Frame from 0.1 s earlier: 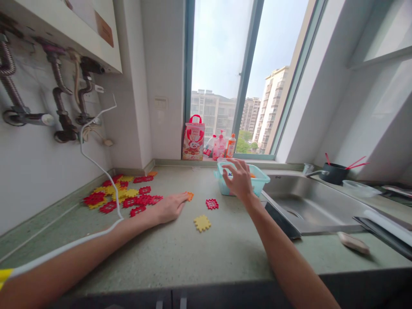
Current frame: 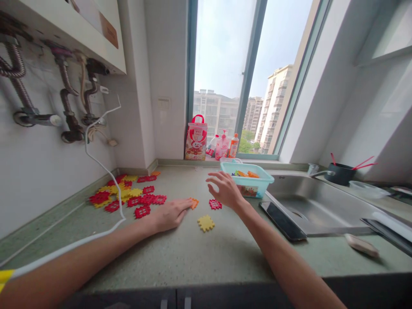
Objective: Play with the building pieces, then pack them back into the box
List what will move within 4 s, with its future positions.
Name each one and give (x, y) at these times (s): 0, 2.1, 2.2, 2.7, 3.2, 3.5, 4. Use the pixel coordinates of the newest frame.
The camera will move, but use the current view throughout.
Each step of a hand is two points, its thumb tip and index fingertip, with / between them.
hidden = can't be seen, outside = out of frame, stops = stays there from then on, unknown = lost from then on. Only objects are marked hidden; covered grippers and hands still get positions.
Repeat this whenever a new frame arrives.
orange gear-edged piece: (194, 203) (241, 159) (252, 159) hidden hidden hidden hidden
orange gear-edged piece: (156, 173) (183, 195) (187, 203) (189, 210) (188, 212) stops
left hand: (186, 210)/(196, 206) (176, 205)/(182, 204) (178, 214)/(188, 213) (178, 220)/(190, 218) (148, 185)/(148, 182) (126, 187)/(124, 180) (124, 189)/(126, 187)
right hand: (210, 185)/(206, 183) (240, 165)/(242, 160) (249, 164)/(252, 160) (201, 192)/(198, 184) (189, 216)/(188, 215) stops

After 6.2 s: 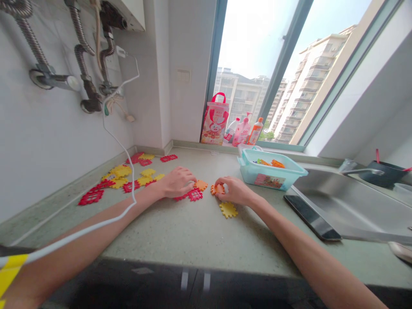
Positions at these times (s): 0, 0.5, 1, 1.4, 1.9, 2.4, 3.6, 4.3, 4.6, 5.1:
orange gear-edged piece: (217, 190) (212, 189) (219, 181) (294, 148) hidden hidden hidden hidden hidden hidden
orange gear-edged piece: (201, 185) (210, 189) (219, 181) (294, 148) hidden hidden hidden hidden hidden hidden
red square piece: (234, 191) (234, 191) (234, 191) (234, 191) (234, 191) (234, 191) (229, 187) (208, 191) (216, 181) (275, 146)
red square piece: hidden hidden hidden hidden hidden hidden (183, 175) (195, 178) stops
left hand: (194, 185)/(196, 185) (195, 188)/(201, 186) (189, 179)/(191, 180) (186, 177)/(186, 180) (185, 178)/(186, 180) (162, 165)/(155, 161) (180, 176)/(182, 178) (192, 183)/(203, 172) (189, 180)/(199, 171) (188, 181)/(197, 177)
right hand: (218, 194)/(216, 188) (213, 188)/(214, 183) (224, 188)/(218, 180) (289, 151)/(296, 144) (288, 154)/(283, 158) (237, 174)/(234, 175) (235, 191)/(229, 188) (207, 198)/(207, 191) (220, 187)/(217, 182) (275, 151)/(277, 149)

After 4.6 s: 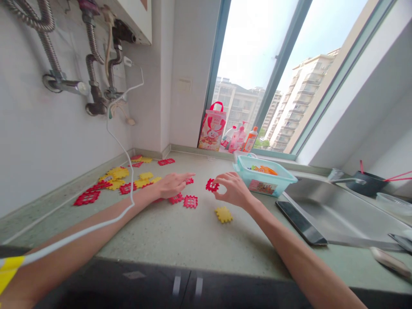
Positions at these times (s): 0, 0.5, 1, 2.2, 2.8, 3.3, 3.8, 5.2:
red square piece: (212, 185) (268, 154) hidden hidden hidden hidden hidden hidden
red square piece: (191, 202) (191, 202) (191, 202) (200, 198) (277, 151) hidden hidden hidden
red square piece: (189, 181) (190, 181) (198, 186) hidden hidden hidden hidden hidden
red square piece: (175, 198) (175, 198) hidden (176, 196) (188, 193) (200, 194) (212, 190) hidden
red square piece: hidden hidden hidden (170, 187) (180, 184) (187, 192) (198, 192) (192, 192)
left hand: (185, 183)/(196, 176) (185, 184)/(194, 181) (188, 196)/(203, 187) (172, 192)/(172, 189) (187, 189)/(186, 189) (186, 198)/(193, 191) (185, 201)/(197, 193) (187, 202)/(196, 188)
right hand: (215, 192)/(213, 186) (268, 159)/(270, 157) (214, 186)/(209, 177) (201, 205)/(202, 200) (272, 156)/(274, 153) (216, 187)/(214, 180) (218, 193)/(214, 189) (231, 173)/(227, 171)

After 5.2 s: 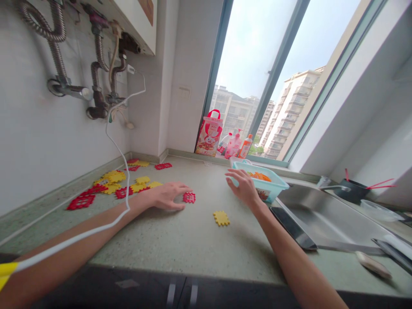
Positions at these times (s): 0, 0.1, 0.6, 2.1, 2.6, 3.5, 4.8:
red square piece: (189, 197) (189, 197) (203, 197) (244, 171) stops
red square piece: (154, 203) (154, 203) (171, 203) (189, 196) (195, 199) (200, 198) (205, 207)
red square piece: (124, 192) (124, 192) (124, 192) (124, 192) (124, 192) (154, 210) (200, 207)
yellow square piece: hidden hidden hidden (144, 180) (182, 192) (178, 190) (178, 190)
yellow square piece: hidden hidden hidden hidden (139, 188) (166, 206) (214, 208)
left hand: (183, 207)/(193, 193) (181, 202)/(188, 192) (177, 201)/(173, 200) (187, 201)/(190, 196) (191, 195)/(190, 193) (178, 234)/(165, 216) (196, 238)/(188, 240)
right hand: (227, 179)/(223, 176) (214, 189)/(210, 182) (204, 201)/(203, 196) (256, 167)/(255, 169) (197, 206)/(192, 197) (202, 205)/(197, 197) (207, 213)/(203, 207)

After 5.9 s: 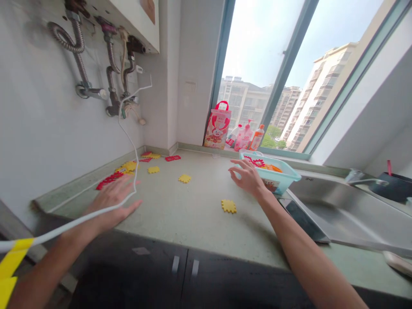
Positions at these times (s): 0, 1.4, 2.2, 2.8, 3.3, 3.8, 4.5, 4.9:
red triangle piece: hidden hidden (179, 185) (179, 185) (179, 185) (179, 185) (182, 189) (196, 186)
red square piece: hidden hidden hidden hidden (146, 162) (167, 165) (177, 171) (178, 171)
yellow square piece: (153, 170) (153, 170) (153, 170) (153, 170) (153, 170) (158, 178) (141, 184) (141, 184)
yellow square piece: hidden hidden hidden (146, 163) (146, 163) (161, 170) (162, 184) (158, 183)
right hand: (232, 172)/(228, 173) (211, 191)/(207, 191) (214, 191)/(210, 192) (213, 190)/(210, 192) (212, 190)/(210, 192) (212, 190)/(208, 191) (184, 196)/(177, 188) (199, 184)/(194, 184)

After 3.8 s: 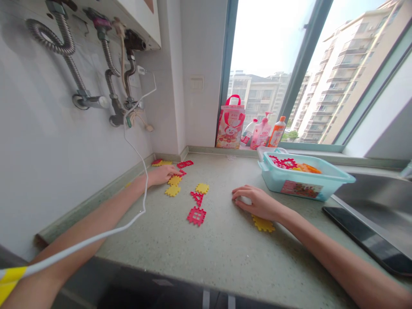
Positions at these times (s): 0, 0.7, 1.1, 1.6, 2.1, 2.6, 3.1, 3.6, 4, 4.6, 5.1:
red square window piece: (196, 216) (196, 216) (196, 216) (196, 216) (196, 216) (196, 216) (196, 216) (196, 216) (196, 216) (196, 216) (207, 203)
red triangle piece: (197, 198) (201, 202) (215, 196) (217, 197) (209, 196) (210, 196) (216, 188) (201, 196) (252, 155) hidden hidden
red square piece: hidden (191, 191) (190, 190) (195, 198) (195, 197) (194, 200) (195, 200) (185, 203) stops
red square piece: (180, 173) (193, 181) (194, 180) (200, 188) (188, 179) (188, 179) (188, 179) (189, 179) (188, 178) (196, 187) (195, 188)
yellow square piece: (202, 188) (202, 188) (207, 185) (223, 186) stops
yellow square piece: (173, 191) (155, 206) stops
yellow square piece: (174, 180) (178, 199) (173, 197) (173, 197) (173, 197) (173, 197) (173, 197) (173, 197) (173, 197) hidden hidden
left hand: (171, 176)/(182, 176) (185, 196)/(184, 186) (188, 182)/(192, 178) (194, 198)/(202, 193) (198, 203)/(205, 199) (197, 208)/(205, 201) (197, 199)/(205, 195) (190, 181)/(193, 183) (186, 177)/(189, 177) (191, 197)/(197, 192) (190, 193)/(196, 194)
right hand: (237, 202)/(232, 203) (206, 213)/(196, 203) (220, 194)/(213, 194) (221, 191)/(221, 191) (219, 197)/(210, 199) (219, 197)/(210, 198) (216, 192)/(214, 190) (204, 200)/(200, 200) (258, 160)/(252, 157) (246, 171)/(243, 170) (211, 210)/(208, 203)

